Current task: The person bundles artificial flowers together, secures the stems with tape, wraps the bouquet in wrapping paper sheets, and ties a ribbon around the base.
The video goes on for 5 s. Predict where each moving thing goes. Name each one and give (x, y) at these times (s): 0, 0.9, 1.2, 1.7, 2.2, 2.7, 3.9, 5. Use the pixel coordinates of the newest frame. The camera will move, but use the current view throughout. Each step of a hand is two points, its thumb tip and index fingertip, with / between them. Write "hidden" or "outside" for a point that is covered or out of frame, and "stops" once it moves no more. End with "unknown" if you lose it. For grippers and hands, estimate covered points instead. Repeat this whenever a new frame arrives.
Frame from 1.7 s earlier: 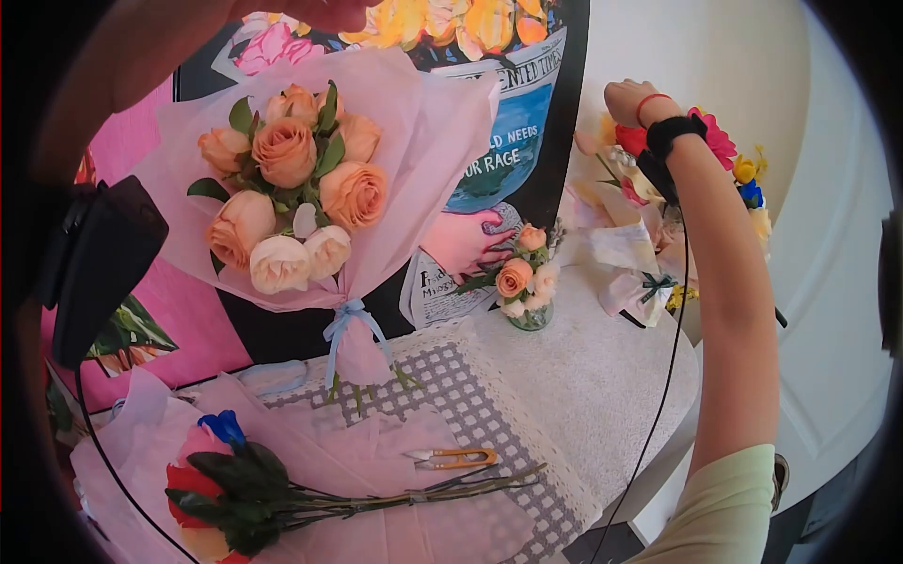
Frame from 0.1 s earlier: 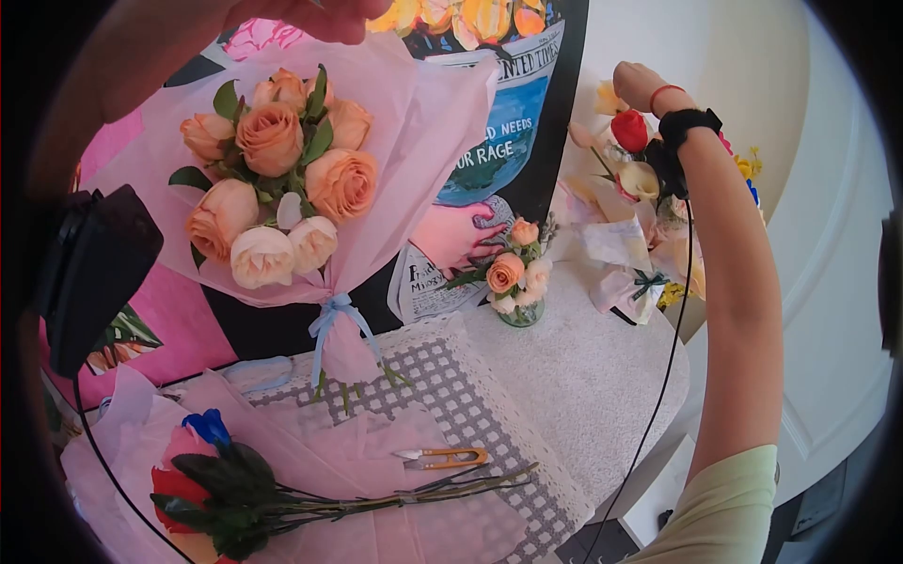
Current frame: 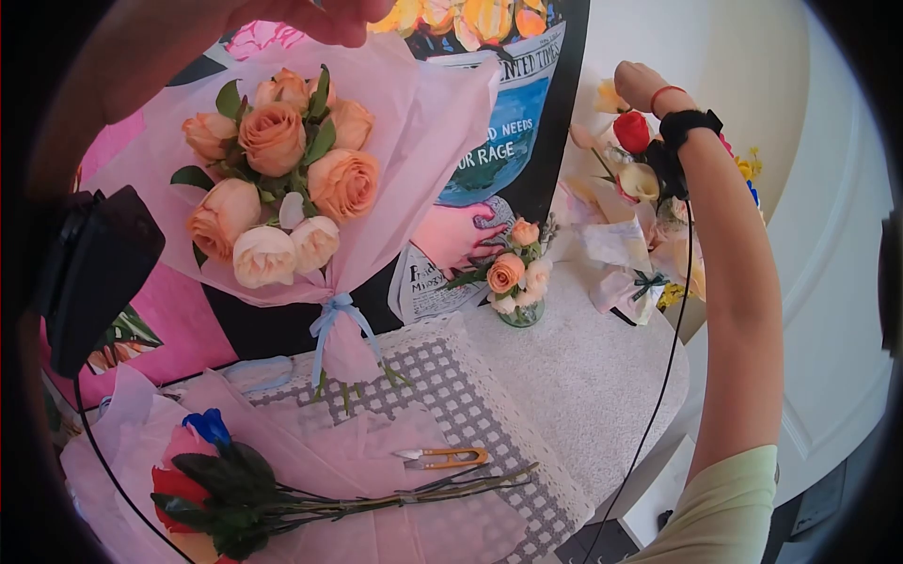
cream artificial rose: (608, 96) (653, 58) (622, 56) (181, 225) hidden (84, 458) hidden (66, 378)
left hand: outside outside/(436, 27) unknown
right hand: (624, 83)/(623, 88) outside unknown

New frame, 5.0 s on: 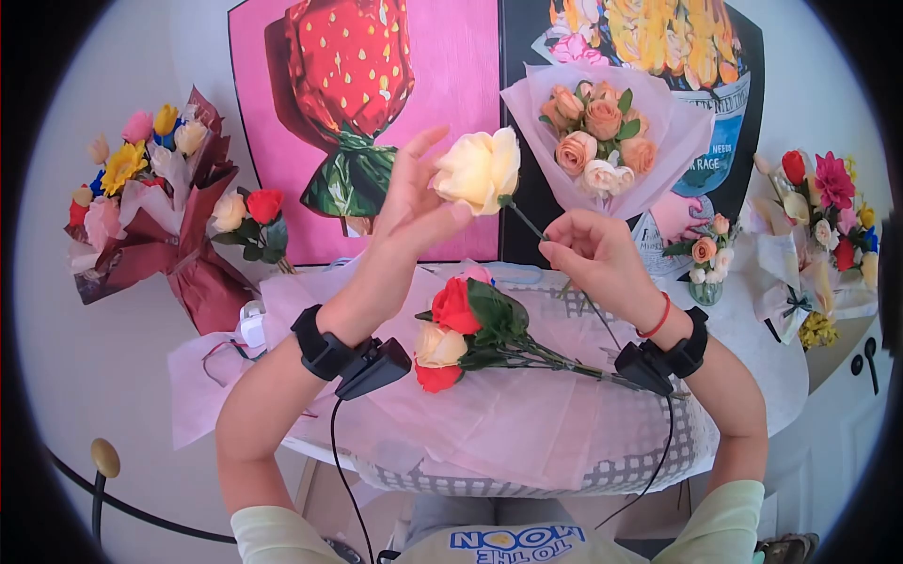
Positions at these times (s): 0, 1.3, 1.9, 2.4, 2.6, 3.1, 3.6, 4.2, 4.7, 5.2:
cream artificial rose: (481, 173) (488, 249) (484, 270) (480, 269) (502, 234) (542, 162) (555, 170) (606, 181) (544, 123) (578, 9)
bunch of multicolored artificial roses: (497, 336) (497, 336) (497, 336) (497, 336) (497, 336) (497, 336) (493, 335) (418, 246) (355, 154) (394, 93)
left hand: (472, 204)/(447, 132) (477, 250)/(496, 226) (482, 283)/(480, 266) (491, 283)/(492, 229) (478, 273)/(472, 212) (505, 426)/(521, 402) (547, 357)/(557, 367) (494, 287)/(506, 287) (402, 216)/(417, 211) (412, 178)/(440, 169)
right hand: (546, 249)/(550, 250) (558, 277)/(554, 260) (556, 293)/(552, 285) (554, 299)/(550, 290) (578, 278)/(573, 271) (576, 241)/(573, 240) (576, 240)/(566, 235) (614, 200)/(600, 207) (542, 153)/(528, 152) (574, 33)/(561, 39)

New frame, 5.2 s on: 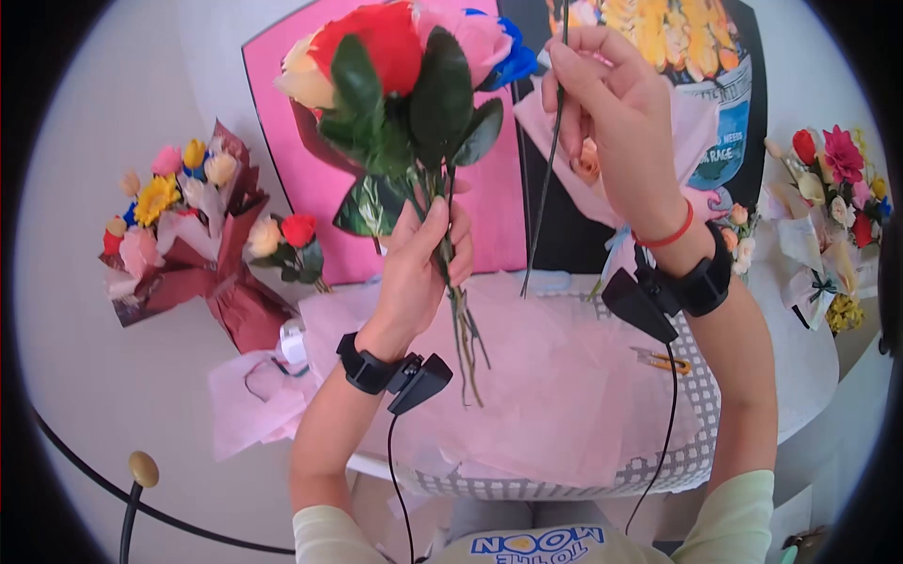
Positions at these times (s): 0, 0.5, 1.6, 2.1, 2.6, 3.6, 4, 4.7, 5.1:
cream artificial rose: (564, 28) (782, 7) (806, 59) outside (651, 2) outside (528, 17) (476, 67) (436, 67)
bunch of multicolored artificial roses: (412, 120) (402, 128) (422, 119) (447, 110) (461, 118) (457, 124) (463, 114) (456, 151) (431, 150)
left hand: (435, 199)/(461, 188) (419, 195)/(448, 189) (449, 183)/(480, 189) (470, 192)/(494, 213) (480, 195)/(503, 216) (476, 195)/(504, 220) (474, 180)/(511, 191) (472, 213)/(516, 221) (453, 215)/(489, 228)
right hand: (562, 53)/(553, 59) (703, 62)/(676, 56) (695, 63)/(667, 48) (622, 3)/outside (625, 26)/(610, 9) (521, 22)/(524, 28) (539, 44)/outside (487, 81)/(496, 65) (444, 74)/(448, 38)

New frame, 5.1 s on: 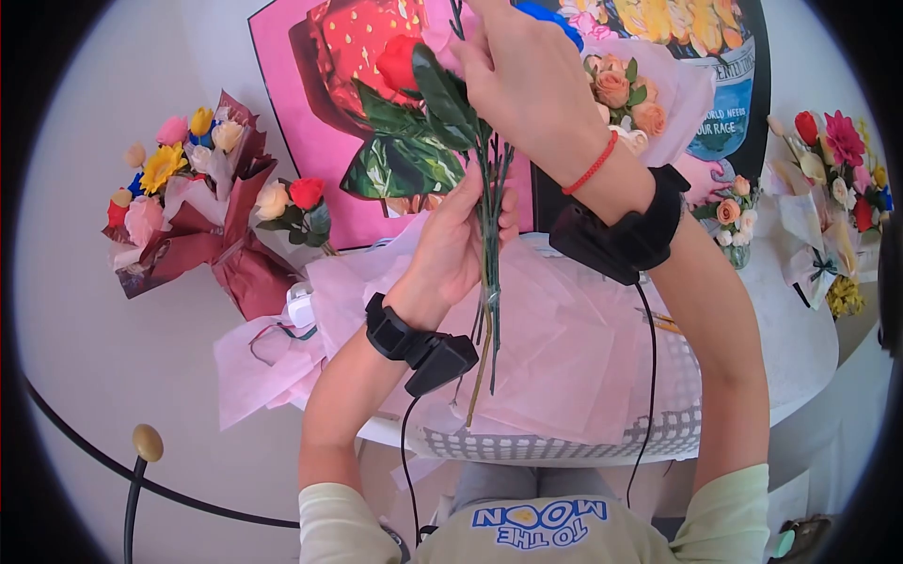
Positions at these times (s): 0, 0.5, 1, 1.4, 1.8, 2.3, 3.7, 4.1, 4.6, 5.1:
cream artificial rose: (457, 21) (401, 28) (378, 27) (362, 69) (372, 95) (371, 91) (545, 247) (537, 272) (299, 116) (298, 92)
bunch of multicolored artificial roses: (444, 106) (396, 122) (344, 138) (333, 139) (347, 154) (333, 146) (406, 193) (408, 208) (319, 151) (336, 144)
left hand: (468, 164)/(502, 177) (420, 172)/(456, 190) (363, 181)/(393, 185) (359, 186)/(384, 179) (420, 197)/(412, 180) (428, 201)/(417, 180) (448, 221)/(437, 192) (455, 208)/(447, 183) (416, 165)/(416, 155) (406, 157)/(419, 156)
right hand: (466, 27)/outside (415, 85)/(419, 45) (404, 112)/(403, 94) (414, 214)/(413, 198) (429, 224)/(426, 212) (439, 238)/(438, 223) (468, 244)/(474, 221) (468, 271)/(470, 250) (473, 225)/(478, 208) (474, 229)/(463, 230)

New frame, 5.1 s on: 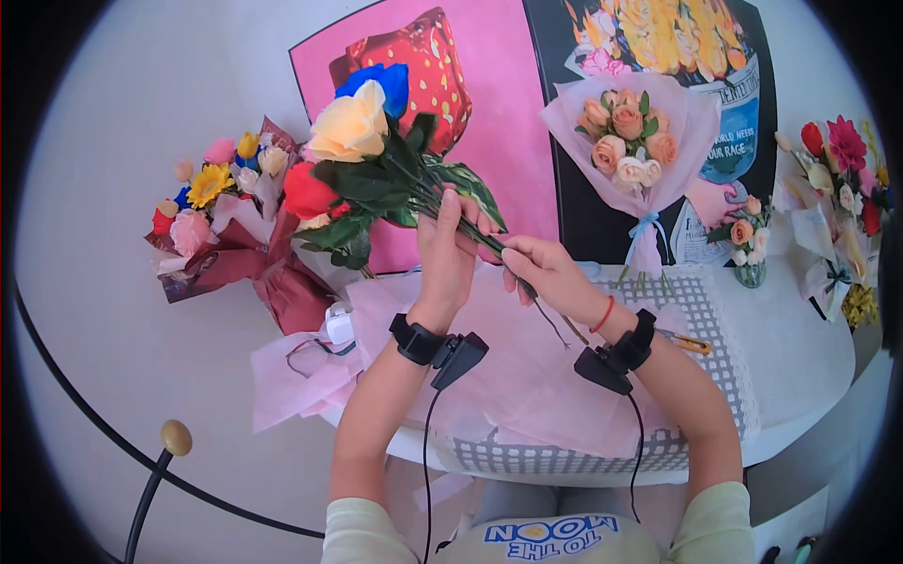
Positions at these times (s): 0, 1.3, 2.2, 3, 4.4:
cream artificial rose: (350, 128) (355, 122) (354, 135) (435, 192) (435, 105)
bunch of multicolored artificial roses: (384, 176) (389, 178) (373, 191) (391, 187) (413, 183)
left hand: (446, 190)/(456, 189) (453, 193)/(461, 202) (443, 211)/(444, 218) (426, 202)/(452, 210) (485, 222)/(477, 213)
right hand: (505, 255)/(495, 255) (531, 261)/(512, 269) (492, 266)/(488, 265) (475, 250)/(479, 248) (505, 260)/(499, 242)

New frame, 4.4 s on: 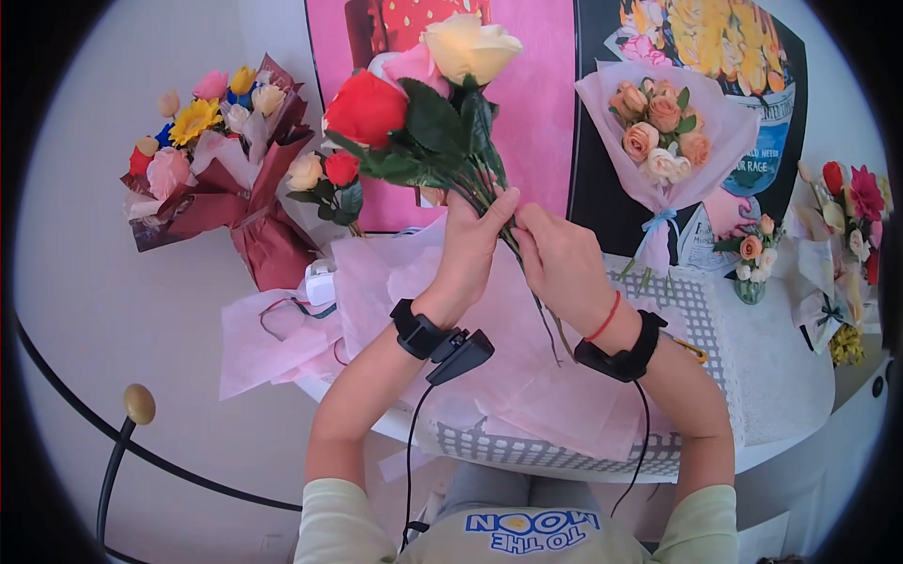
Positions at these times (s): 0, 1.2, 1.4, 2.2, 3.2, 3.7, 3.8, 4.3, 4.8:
cream artificial rose: (470, 51) (390, 49) (390, 54) hidden (526, 191) (573, 249) (562, 244) (570, 215) (591, 177)
bunch of multicolored artificial roses: (430, 134) (390, 137) (384, 133) (360, 128) (428, 118) (475, 158) (470, 152) (471, 143) (482, 130)
left hand: (507, 190)/(496, 179) (483, 193)/(486, 189) (478, 191)/(491, 201) (432, 166)/(437, 195) (487, 207)/(486, 194) (485, 220)/(482, 193) (491, 217)/(489, 191) (503, 221)/(496, 182) (507, 215)/(503, 209)
right hand: (523, 236)/(520, 214) (498, 247)/(494, 211) (493, 248)/(490, 206) (483, 247)/(477, 274) (473, 230)/(474, 203) (562, 250)/(588, 220) (579, 248)/(618, 218) (601, 240)/(630, 230) (613, 201)/(636, 191)

